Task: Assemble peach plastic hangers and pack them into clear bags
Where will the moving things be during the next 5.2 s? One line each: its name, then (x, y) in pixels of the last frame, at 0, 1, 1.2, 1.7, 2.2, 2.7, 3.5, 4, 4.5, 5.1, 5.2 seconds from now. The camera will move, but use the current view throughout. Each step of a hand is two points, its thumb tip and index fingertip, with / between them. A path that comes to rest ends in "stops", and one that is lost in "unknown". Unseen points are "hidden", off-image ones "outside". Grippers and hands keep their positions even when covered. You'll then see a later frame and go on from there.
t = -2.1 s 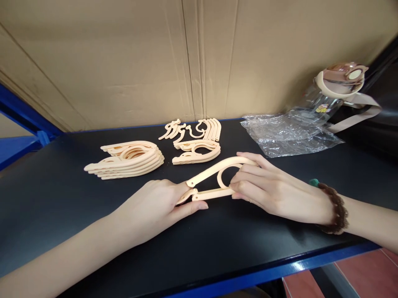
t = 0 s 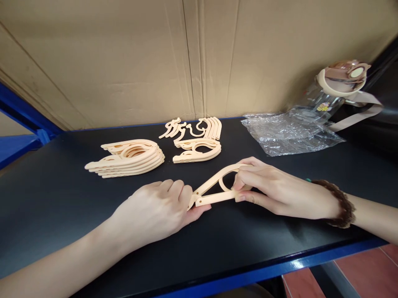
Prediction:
peach folding hanger body with hook: (226, 184) (237, 203) (235, 194) (243, 186) (247, 179) (244, 185) (232, 193) (224, 193) (218, 201) (202, 197) (202, 197)
curved peach hanger arm piece: (191, 202) (197, 221) (197, 210) (172, 199) (228, 194) (229, 203) (212, 183) (217, 172) (219, 178) (209, 177) (210, 177)
left hand: (206, 202)/(177, 208) (212, 224)/(185, 220) (211, 214)/(190, 210) (200, 222)/(196, 230) (183, 207)/(217, 212) (214, 232)/(213, 222) (203, 184)/(207, 166) (210, 187)/(218, 172) (206, 192)/(214, 178) (200, 178)/(204, 169) (200, 179)/(204, 170)
right hand: (237, 196)/(241, 200) (239, 192)/(231, 188) (240, 181)/(235, 182) (241, 165)/(243, 164) (247, 152)/(245, 149) (245, 161)/(237, 153) (233, 184)/(229, 189) (234, 211)/(214, 186) (232, 200)/(212, 205) (235, 223)/(238, 217) (234, 229)/(236, 222)

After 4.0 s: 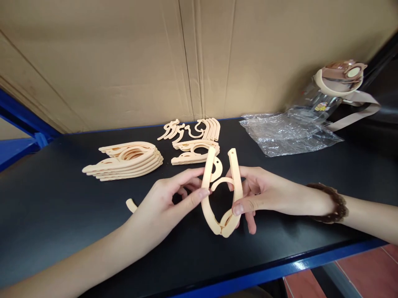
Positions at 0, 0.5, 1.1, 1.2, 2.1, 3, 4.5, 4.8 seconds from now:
peach folding hanger body with hook: (222, 195) (216, 204) (200, 200) (200, 199) (198, 194) (198, 192) (195, 189) (192, 186)
curved peach hanger arm piece: (215, 174) (217, 181) (208, 179) (208, 180) (205, 180) (205, 179) (199, 175) (195, 171)
curved peach hanger arm piece: (132, 206) (132, 206) (132, 206) (132, 206) (154, 220) (219, 244) (244, 180) (241, 174)
left hand: (208, 190)/(216, 174) (204, 195)/(212, 180) (198, 181)/(203, 171) (198, 181)/(203, 172) (148, 213)/(144, 217) (221, 241)/(208, 270) (214, 212)/(209, 215) (211, 205)/(204, 205)
right hand: (232, 214)/(212, 188) (230, 203)/(211, 208) (233, 225)/(236, 219) (233, 232)/(235, 224) (230, 216)/(226, 207) (243, 232)/(222, 229) (231, 179)/(221, 179) (232, 179)/(224, 181)

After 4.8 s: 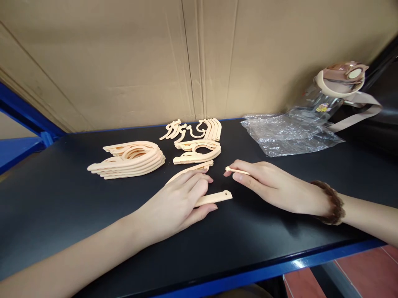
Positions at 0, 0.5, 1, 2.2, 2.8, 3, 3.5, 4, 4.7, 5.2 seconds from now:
peach folding hanger body with hook: (194, 185) (194, 184) (193, 184) (194, 186) (193, 186) (193, 186) (198, 192) (197, 203) (197, 210) (198, 206)
curved peach hanger arm piece: (197, 170) (203, 171) (204, 170) (206, 172) (207, 171) (206, 170) (209, 172) (206, 170) (204, 169) (204, 167)
curved peach hanger arm piece: (241, 172) (235, 182) (236, 188) (234, 196) (236, 199) (236, 200) (242, 212) (235, 209) (224, 218) (222, 213)
left hand: (212, 203)/(205, 204) (210, 196)/(212, 193) (213, 199)/(219, 194) (214, 202)/(212, 207) (214, 203)/(212, 208) (214, 204)/(212, 208) (215, 215)/(205, 211) (200, 194)/(208, 197) (203, 195)/(219, 186) (198, 188)/(216, 176)
right hand: (233, 177)/(225, 180) (233, 185)/(239, 197) (229, 197)/(239, 199) (227, 213)/(239, 196) (229, 213)/(241, 198) (229, 216)/(242, 200) (235, 224)/(243, 211) (244, 225)/(238, 227) (245, 221)/(234, 241) (239, 254)/(240, 239)

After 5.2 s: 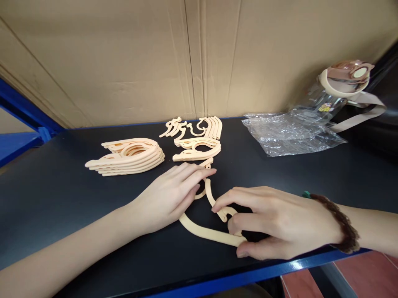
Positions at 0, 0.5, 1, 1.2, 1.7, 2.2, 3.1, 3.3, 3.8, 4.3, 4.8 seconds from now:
peach folding hanger body with hook: (198, 205) (200, 202) (205, 201) (215, 200) (226, 202) (224, 203) (222, 188) stops
curved peach hanger arm piece: (205, 166) (205, 166) (205, 171) (208, 173) (208, 192) (207, 208) (205, 196) (206, 197) (204, 200) stops
curved peach hanger arm piece: (221, 212) (215, 220) (209, 211) (225, 203) (229, 183) (214, 188) (206, 173) (206, 174) (209, 176) stops
left hand: (197, 187)/(217, 175) (193, 183)/(213, 171) (198, 185)/(213, 178) (198, 186)/(215, 179) (206, 205)/(220, 176) (210, 220)/(220, 176) (208, 204)/(211, 178) (208, 205)/(210, 180) (209, 207)/(212, 178) (210, 207)/(214, 177) (208, 203)/(215, 172)
right hand: (238, 254)/(240, 239) (252, 233)/(217, 241) (249, 206)/(212, 217) (241, 188)/(216, 192) (234, 184)/(223, 184) (229, 192)/(236, 187) (232, 188)/(235, 195) (232, 189)/(237, 195) (232, 189)/(246, 195) (232, 189)/(244, 195) (231, 191)/(235, 186)

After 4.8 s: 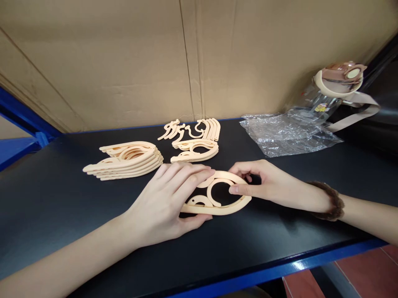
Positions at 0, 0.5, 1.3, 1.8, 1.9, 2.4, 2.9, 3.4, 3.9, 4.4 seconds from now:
peach folding hanger body with hook: (220, 193) (221, 196) (230, 177) (199, 146) (197, 146) (195, 147) stops
curved peach hanger arm piece: (203, 203) (207, 206) (215, 183) (189, 152) stops
curved peach hanger arm piece: (208, 180) (207, 182) (216, 166) (187, 140) (187, 140) stops
left hand: (207, 205)/(214, 175) (212, 210)/(213, 173) (207, 209)/(209, 204) (201, 209)/(201, 214) stops
right hand: (229, 193)/(233, 188) (228, 220)/(214, 176) (232, 194)/(221, 163) (205, 157)/(196, 133) (201, 155)/(191, 133) (197, 158)/(188, 136) (196, 162)/(186, 131) (196, 161)/(186, 132) (192, 158)/(183, 129) (191, 162)/(185, 131)

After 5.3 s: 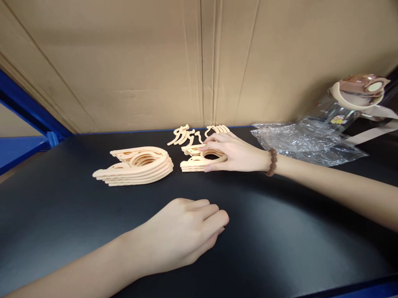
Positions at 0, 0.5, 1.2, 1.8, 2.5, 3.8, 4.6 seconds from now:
curved peach hanger arm piece: hidden hidden hidden hidden (183, 135) (208, 119) (223, 198)
left hand: (220, 228)/(217, 233) (219, 227)/(217, 232) (213, 226)/(221, 230) (216, 226)/(219, 230) (216, 229)/(219, 232) (202, 191)/(206, 195) (179, 131)/(178, 131)
right hand: (204, 171)/(200, 156) (203, 159)/(199, 151) (211, 127)/(207, 126) (190, 136)/(191, 131) (188, 129)/(186, 132) (217, 114)/(218, 117) (243, 189)/(243, 192)

